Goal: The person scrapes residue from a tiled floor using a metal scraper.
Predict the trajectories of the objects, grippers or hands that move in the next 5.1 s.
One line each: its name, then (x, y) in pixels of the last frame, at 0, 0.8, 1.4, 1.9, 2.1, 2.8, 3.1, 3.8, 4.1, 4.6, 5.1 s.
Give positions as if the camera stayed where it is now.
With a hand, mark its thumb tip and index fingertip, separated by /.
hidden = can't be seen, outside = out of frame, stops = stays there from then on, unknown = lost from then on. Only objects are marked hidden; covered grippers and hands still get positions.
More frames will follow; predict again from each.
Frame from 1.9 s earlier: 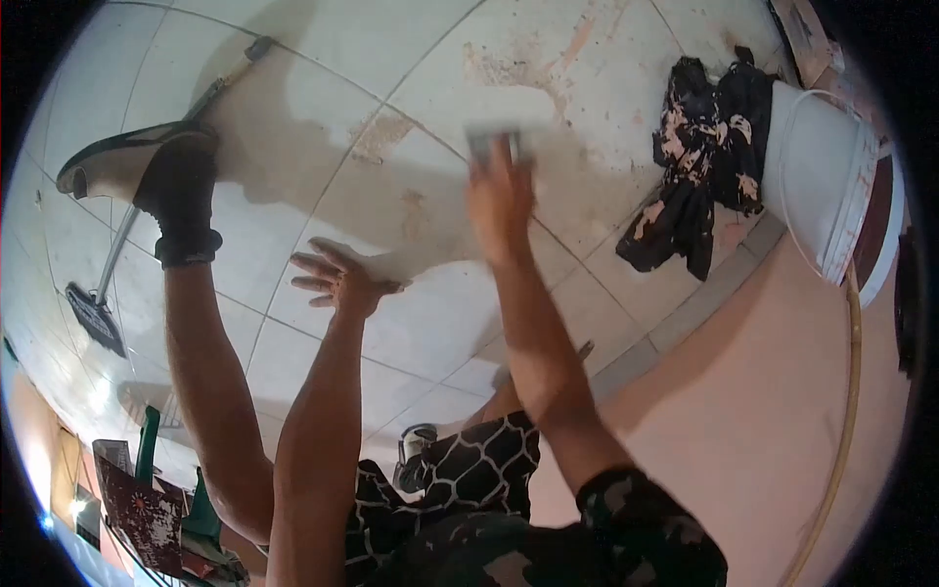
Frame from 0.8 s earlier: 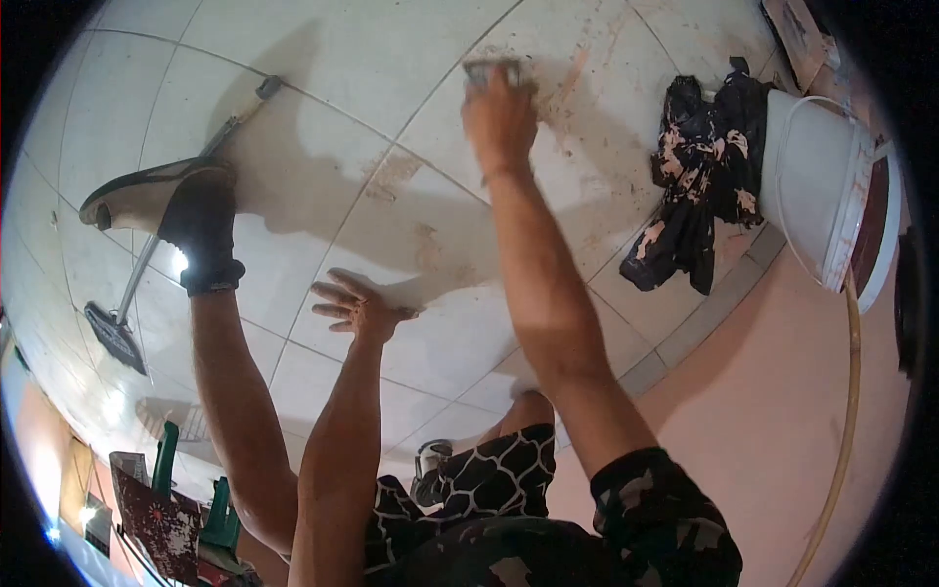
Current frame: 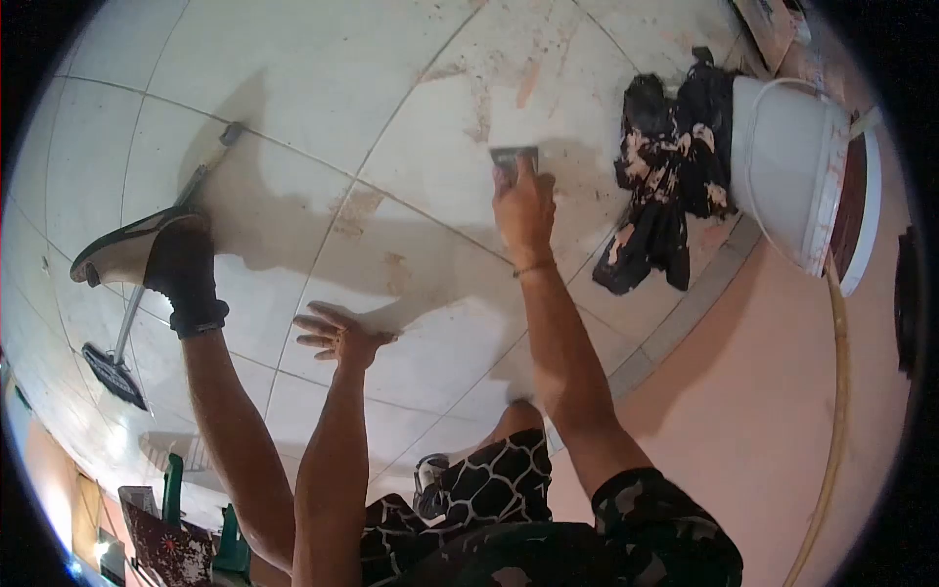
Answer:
metal scraper: (514, 158) (547, 129) (570, 246) (599, 126) (591, 193) (612, 101) (647, 178) (675, 125) (639, 130) (640, 125) (635, 130)
paint-stained black plastic bag: (669, 167) (669, 167) (669, 167) (669, 167) (669, 167) (669, 167) (683, 173) (699, 174) (708, 179) stops
right hand: (498, 164)/(521, 151) (535, 112)/(555, 107) (558, 253)/(580, 231) (586, 148)/(602, 137) (584, 188)/(601, 168) (597, 100)/(613, 101) (636, 177)/(647, 177) (667, 121)/(678, 116) (634, 149)/(643, 127) (641, 146)/(646, 122) (633, 146)/(641, 122)

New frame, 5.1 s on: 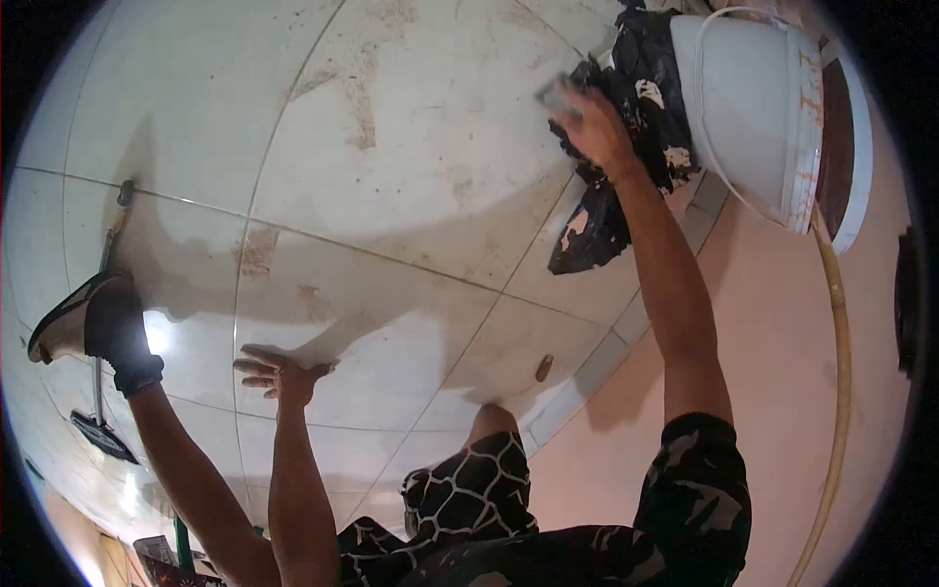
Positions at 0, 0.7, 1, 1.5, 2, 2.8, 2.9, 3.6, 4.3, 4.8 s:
metal scraper: (556, 94) (525, 112) (514, 89) (485, 219) (467, 170) outside (436, 7) outside outside outside
left hand: (329, 367)/(244, 352) (329, 360)/(244, 353) (330, 364)/(244, 350) (330, 360)/(243, 348) (331, 367)/(245, 354) (331, 364)/(244, 353) (333, 363)/(247, 354) (375, 210)/(270, 154) stops
right hand: (556, 113)/(563, 83) (520, 134)/(535, 104) (506, 131)/(523, 105) (480, 234)/(492, 204) (453, 184)/(467, 159) (422, 17)/(434, 10) (426, 30)/(438, 24) outside outside outside

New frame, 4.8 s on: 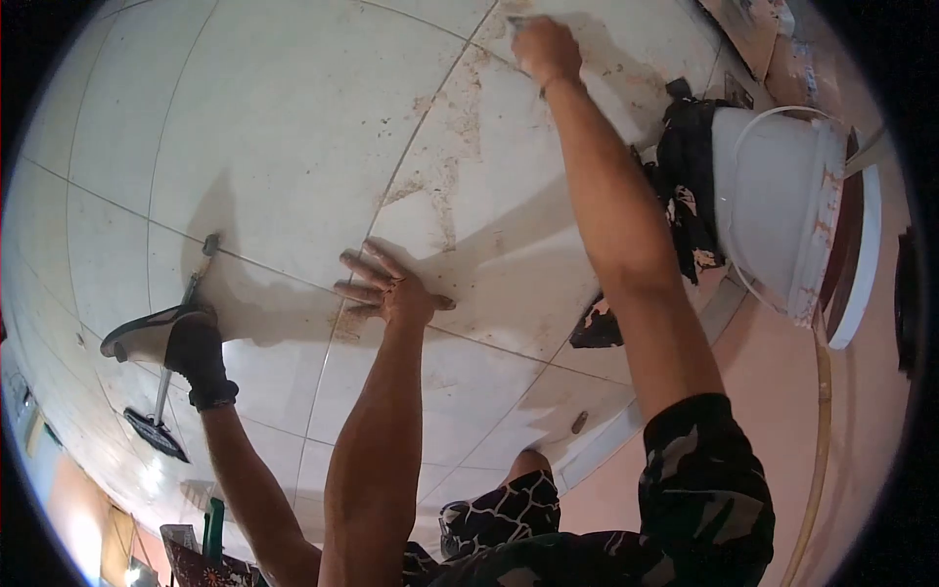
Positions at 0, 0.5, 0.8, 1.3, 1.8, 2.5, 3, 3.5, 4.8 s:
metal scraper: (521, 23) (566, 129) (567, 92) (596, 85) (630, 90) (648, 88) (651, 76) (651, 73) (606, 113)
right hand: (526, 43)/(529, 44) (554, 140)/(564, 122) (566, 93)/(571, 88) (587, 99)/(594, 95) (626, 94)/(635, 88) (641, 84)/(648, 84) (646, 76)/(650, 79) (643, 70)/(651, 70) (599, 123)/(603, 113)

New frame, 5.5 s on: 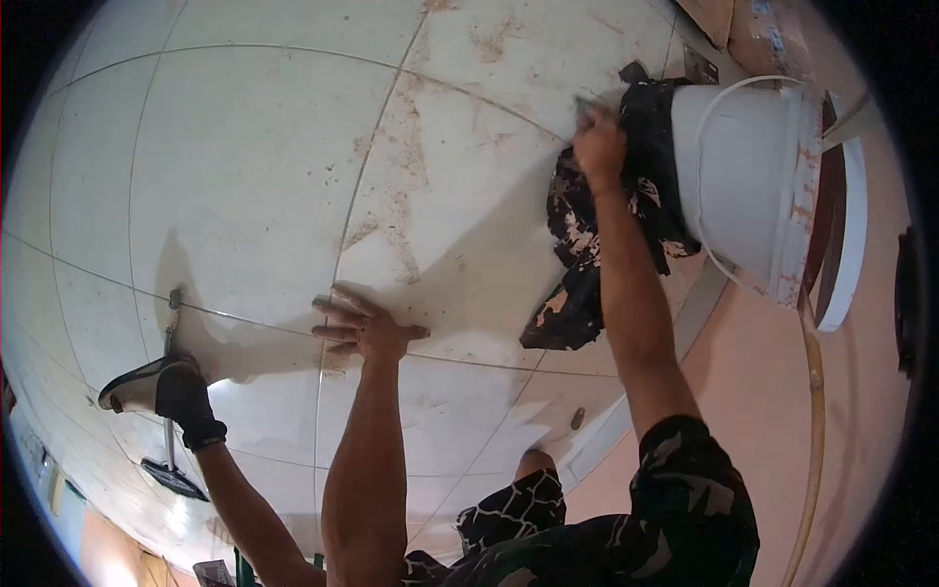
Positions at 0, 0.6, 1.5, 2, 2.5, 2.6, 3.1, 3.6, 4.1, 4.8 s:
metal scraper: (587, 110) (608, 70) (626, 45) (627, 57) (629, 59) (641, 51) (640, 45) (629, 30) (653, 27) (659, 26)
right hand: (579, 108)/(589, 102) (597, 84)/(600, 81) (614, 50)/(623, 58) (624, 61)/(630, 66) (624, 64)/(634, 68) (631, 53)/(639, 62) (630, 46)/(637, 55) (623, 31)/(634, 37) (650, 24)/(656, 34) (651, 16)/(663, 26)

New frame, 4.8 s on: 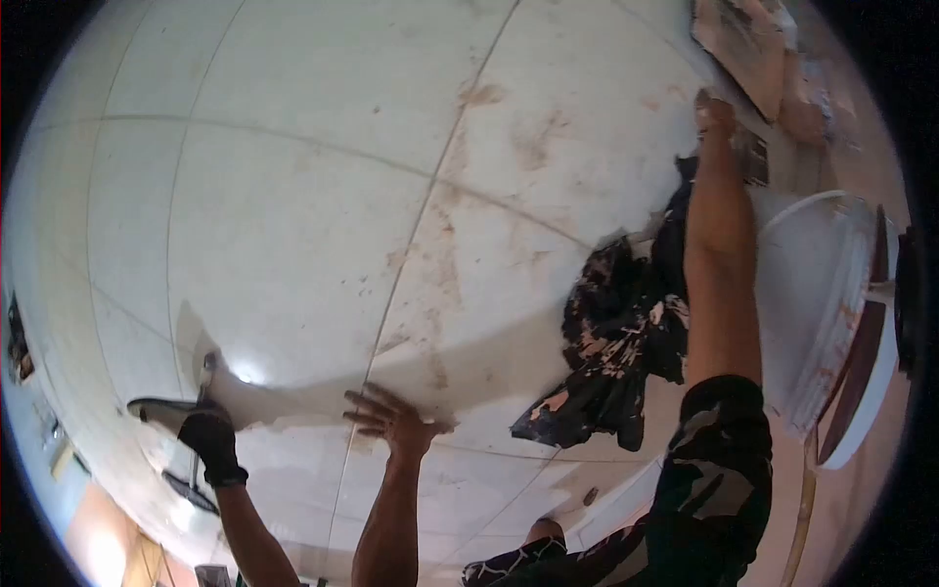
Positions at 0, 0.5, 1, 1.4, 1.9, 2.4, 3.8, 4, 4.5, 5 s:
metal scraper: (704, 98) (631, 126) (429, 282) (420, 277) (414, 268) (415, 249) (406, 265) (407, 259) (394, 291) (412, 275)
right hand: (697, 87)/(709, 97) (622, 139)/(636, 133) (435, 311)/(431, 285) (417, 290)/(414, 269) (423, 294)/(427, 287) (430, 267)/(422, 245) (425, 280)/(417, 271) (423, 273)/(420, 267) (411, 288)/(402, 279) (427, 286)/(417, 274)

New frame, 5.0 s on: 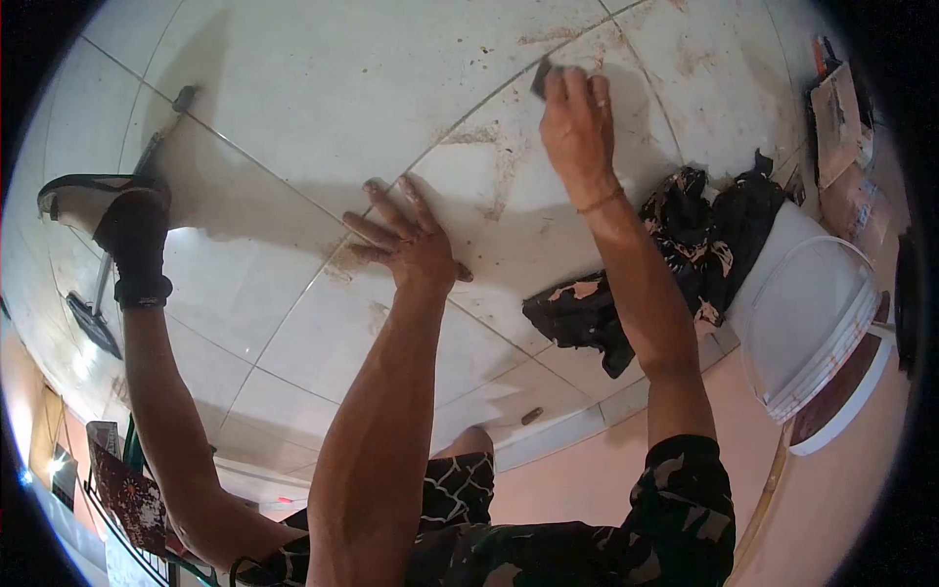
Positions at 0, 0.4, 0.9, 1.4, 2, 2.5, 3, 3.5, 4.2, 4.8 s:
metal scraper: (544, 78) (546, 77) (540, 67) (535, 76) (527, 66) (558, 229) (507, 179) (474, 195) (410, 45) (556, 88)
right hand: (554, 98)/(553, 80) (561, 95)/(556, 78) (551, 82)/(557, 77) (551, 91)/(552, 88) (541, 81)/(549, 77) (555, 251)/(571, 199) (497, 204)/(508, 157) (466, 213)/(477, 165) (400, 82)/(416, 50) (537, 113)/(556, 77)

